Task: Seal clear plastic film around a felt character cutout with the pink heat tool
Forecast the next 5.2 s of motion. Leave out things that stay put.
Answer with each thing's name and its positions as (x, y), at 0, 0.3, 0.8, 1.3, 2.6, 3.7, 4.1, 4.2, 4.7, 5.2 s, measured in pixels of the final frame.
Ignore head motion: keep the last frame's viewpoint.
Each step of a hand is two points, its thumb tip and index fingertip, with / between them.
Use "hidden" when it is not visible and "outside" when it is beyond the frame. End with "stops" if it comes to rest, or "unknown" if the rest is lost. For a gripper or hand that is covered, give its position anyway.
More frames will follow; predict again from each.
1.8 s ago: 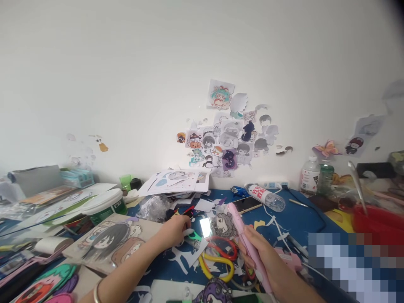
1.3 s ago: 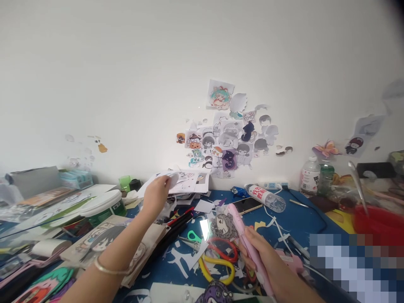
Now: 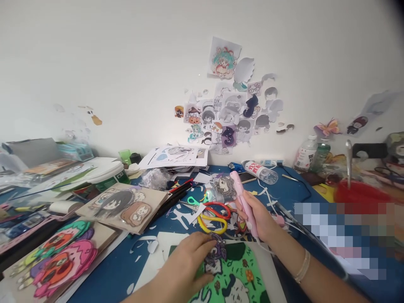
pink heat sealing tool: (244, 205) (244, 205) (248, 200) (256, 196) (258, 194) (257, 197) stops
gray felt character in clear film: (223, 187) (223, 186) (228, 181) (236, 173) stops
yellow-handled scissors: (212, 223) (212, 223) (212, 223) (212, 223) (212, 223) (212, 196) stops
red-handled scissors: (217, 210) (217, 210) (217, 210) (217, 210) (217, 210) (210, 188) stops
green felt picture with animals: (232, 282) (237, 294) (238, 280) (220, 273) (220, 273) (220, 273) (220, 273) (220, 273) hidden hidden
left hand: (209, 278)/(217, 245) outside/(229, 271) (223, 293)/(228, 259) (226, 242)/(228, 235) (187, 229)/(198, 219) (196, 195)/(196, 187) (200, 222)/(188, 209) (203, 226)/(189, 212) (208, 221)/(193, 205) (189, 221)/(173, 214)
right hand: (241, 191)/(242, 202) (240, 191)/(241, 200) (245, 187)/(246, 198) (255, 181)/(254, 191) (257, 181)/(254, 192) (255, 182)/(253, 196) (254, 183)/(252, 199) stops

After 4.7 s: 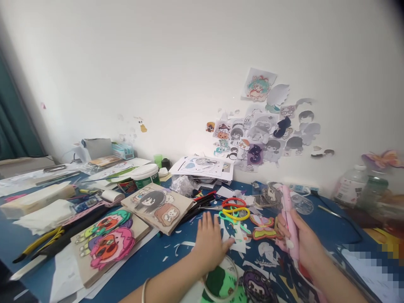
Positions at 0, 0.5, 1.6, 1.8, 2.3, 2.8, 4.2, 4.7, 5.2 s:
left hand: (234, 236)/(218, 217) (214, 232)/(198, 221) (211, 237)/(202, 221) (198, 261)/(183, 237) (207, 252)/(200, 223) (203, 241)/(194, 222) (205, 231)/(201, 217) (199, 245)/(198, 223) (184, 262)/(179, 235)

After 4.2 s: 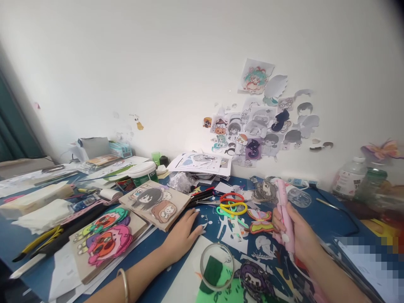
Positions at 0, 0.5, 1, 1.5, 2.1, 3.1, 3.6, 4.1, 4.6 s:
left hand: (202, 227)/(198, 213) (195, 241)/(195, 219) (181, 258)/(177, 231) (218, 226)/(215, 213) (220, 230)/(214, 213) (194, 237)/(197, 217) outside/(165, 281) (188, 267)/(195, 233) (219, 228)/(218, 209)

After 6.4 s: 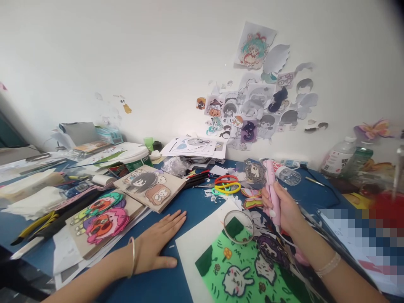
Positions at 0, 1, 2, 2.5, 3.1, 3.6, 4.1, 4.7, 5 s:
pink heat sealing tool: hidden (274, 191) (273, 188) (275, 188) (258, 189) (244, 197) (249, 197) (259, 194) (248, 197)
gray felt character in clear film: hidden (254, 171) (254, 169) (256, 168) (237, 185) (232, 213) stops
clear tape roll: (239, 226) (239, 226) (239, 226) (239, 226) (217, 208) stops
left hand: (176, 262)/(188, 215) (204, 201)/(204, 192) (209, 230)/(221, 221) unknown

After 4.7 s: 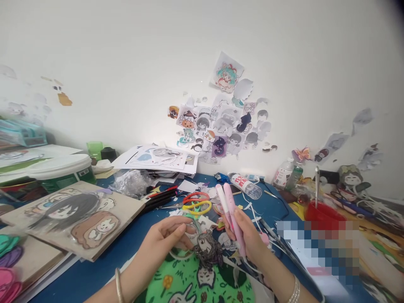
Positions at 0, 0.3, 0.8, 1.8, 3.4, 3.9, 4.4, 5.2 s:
pink heat sealing tool: (232, 216) (221, 222) (211, 230) (210, 233) (220, 218) (220, 221) (229, 228) (211, 236)
left hand: (190, 224)/(192, 223) (194, 228)/(195, 227) (196, 229)/(195, 234) (196, 234)/(191, 246) unknown
right hand: (233, 208)/(228, 223) (222, 221)/(214, 222) (215, 234)/(211, 226) (212, 235)/(210, 240) (217, 222)/(222, 230) (216, 224)/(221, 230) (217, 224)/(219, 228) (208, 250)/(212, 234)

